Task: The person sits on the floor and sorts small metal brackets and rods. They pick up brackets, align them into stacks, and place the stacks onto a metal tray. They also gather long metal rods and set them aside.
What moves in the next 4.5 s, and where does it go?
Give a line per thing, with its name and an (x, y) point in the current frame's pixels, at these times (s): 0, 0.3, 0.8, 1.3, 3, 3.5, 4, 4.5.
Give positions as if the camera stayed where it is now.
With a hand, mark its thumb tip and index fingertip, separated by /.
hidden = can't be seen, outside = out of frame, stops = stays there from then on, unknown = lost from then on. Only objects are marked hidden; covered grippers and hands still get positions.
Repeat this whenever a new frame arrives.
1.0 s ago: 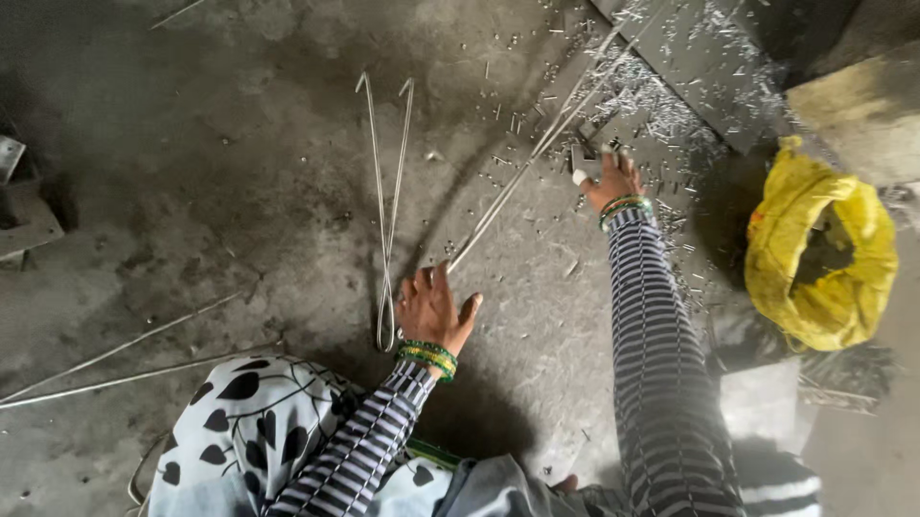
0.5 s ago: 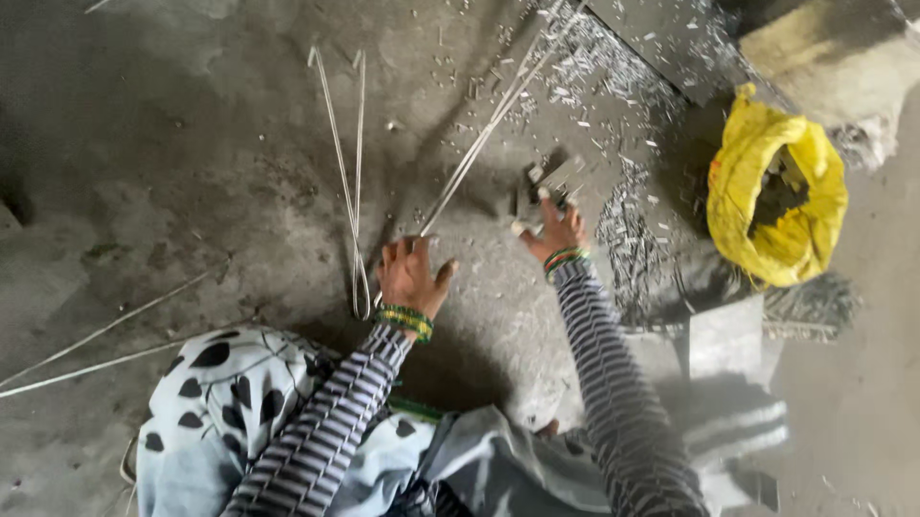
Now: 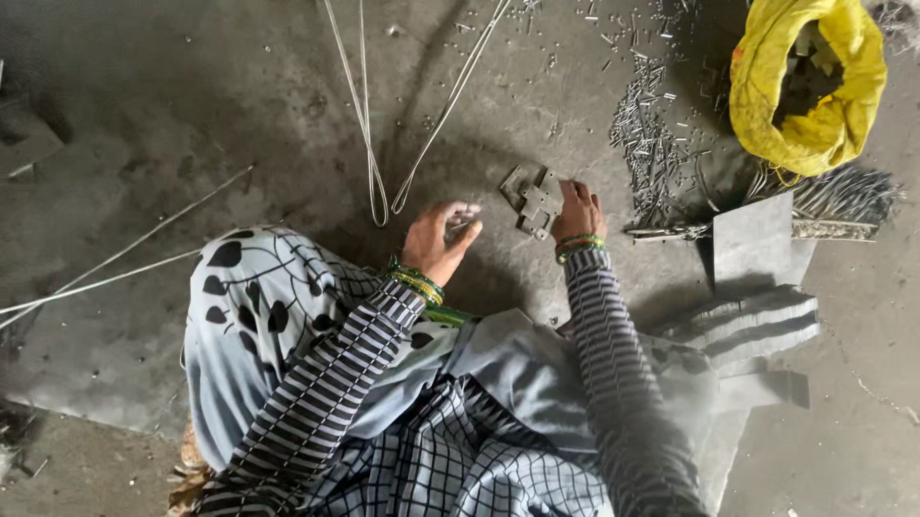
small bunch of notched metal brackets: (532, 201) (530, 213) (538, 204) (542, 221) (455, 225) (622, 276) (639, 418) (624, 424)
left hand: (479, 223)/(473, 208) (475, 203)/(474, 199) (477, 190)/(481, 200) (470, 191)/(484, 216) (483, 206)/(486, 218) (646, 309)/(640, 296) (687, 383)/(692, 371) (632, 384)/(658, 362)
right hand: (559, 223)/(561, 191) (565, 245)/(575, 224) (541, 245)/(557, 221) (582, 238)/(572, 209) (561, 262)/(565, 234) (700, 356)/(715, 337) (683, 450)/(688, 440) (671, 449)/(680, 442)

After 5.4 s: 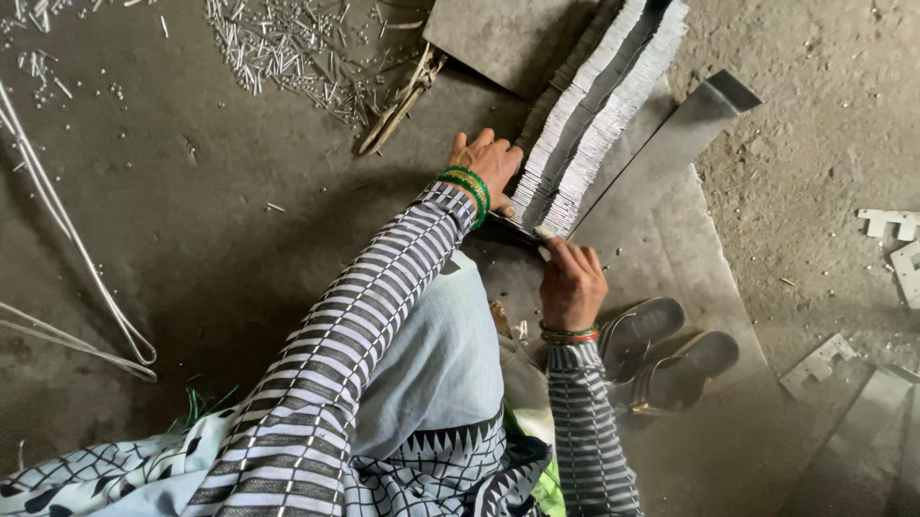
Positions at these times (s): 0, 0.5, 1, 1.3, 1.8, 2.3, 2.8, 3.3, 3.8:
small bunch of notched metal brackets: (517, 230) (531, 221) (516, 227) (505, 215) (505, 215) (505, 215) hidden hidden hidden
square metal sheet: (503, 32) (503, 32) (503, 32) (503, 32) (503, 32) (503, 32) (503, 32) outside outside
left hand: (508, 207)/(507, 165) (517, 237)/(508, 211) (519, 235)/(522, 218) (521, 207)/(518, 161) (473, 239)/(499, 168) (477, 251)/(472, 173) (318, 238)/(279, 197) (236, 299)/(128, 254) (210, 285)/(133, 253)
right hand: (554, 259)/(549, 236) (533, 272)/(555, 220) (538, 270)/(544, 230) (559, 267)/(599, 237) (557, 249)/(606, 234) (511, 250)/(565, 227) (467, 176)/(501, 137) outside/(434, 2) (399, 14)/(400, 20)

